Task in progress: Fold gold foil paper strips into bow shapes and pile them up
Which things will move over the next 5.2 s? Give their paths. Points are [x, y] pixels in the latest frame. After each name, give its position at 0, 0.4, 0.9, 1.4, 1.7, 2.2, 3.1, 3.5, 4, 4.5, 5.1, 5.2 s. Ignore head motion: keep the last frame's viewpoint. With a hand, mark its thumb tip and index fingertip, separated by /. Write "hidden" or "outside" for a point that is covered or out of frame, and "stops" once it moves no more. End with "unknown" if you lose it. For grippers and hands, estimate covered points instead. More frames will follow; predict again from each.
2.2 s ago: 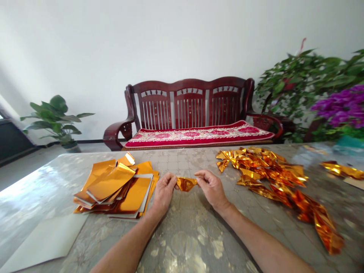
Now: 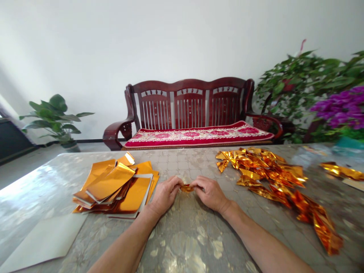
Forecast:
left hand: [178, 187]/[183, 188] [180, 185]/[182, 186] [174, 183]/[181, 184] [177, 186]/[183, 187] [176, 187]/[184, 187] [175, 188]/[183, 185] [181, 188]/[185, 189] [182, 189]/[186, 191] stops

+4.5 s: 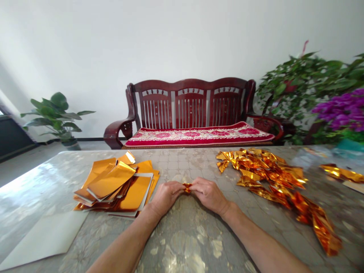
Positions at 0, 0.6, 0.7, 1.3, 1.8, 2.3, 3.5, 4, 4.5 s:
left hand: [185, 191]/[187, 191] [184, 190]/[188, 192] [184, 190]/[188, 192] [183, 186]/[185, 184] [183, 188]/[185, 192] [184, 191]/[187, 195] [181, 185]/[182, 184] [180, 185]/[181, 185] [182, 187]/[183, 187]
right hand: [192, 190]/[187, 191] [191, 190]/[187, 193] [191, 190]/[187, 193] [192, 187]/[187, 184] [191, 188]/[186, 189] [191, 190]/[186, 192] [193, 186]/[189, 186] [194, 182]/[192, 182] [192, 187]/[188, 187]

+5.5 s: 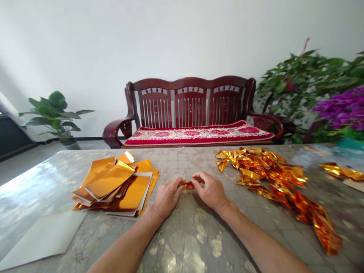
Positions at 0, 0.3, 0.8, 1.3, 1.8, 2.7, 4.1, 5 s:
left hand: [183, 186]/[185, 184] [178, 182]/[180, 181] [181, 184]/[183, 184] [181, 185]/[185, 187] [182, 187]/[185, 189] [182, 186]/[186, 186] [183, 188]/[187, 192] [185, 186]/[188, 191]
right hand: [195, 181]/[192, 179] [196, 186]/[191, 182] [193, 185]/[187, 185] [192, 186]/[186, 187] [190, 187]/[185, 189] [201, 190]/[184, 185] [193, 188]/[185, 189] [191, 186]/[185, 188]

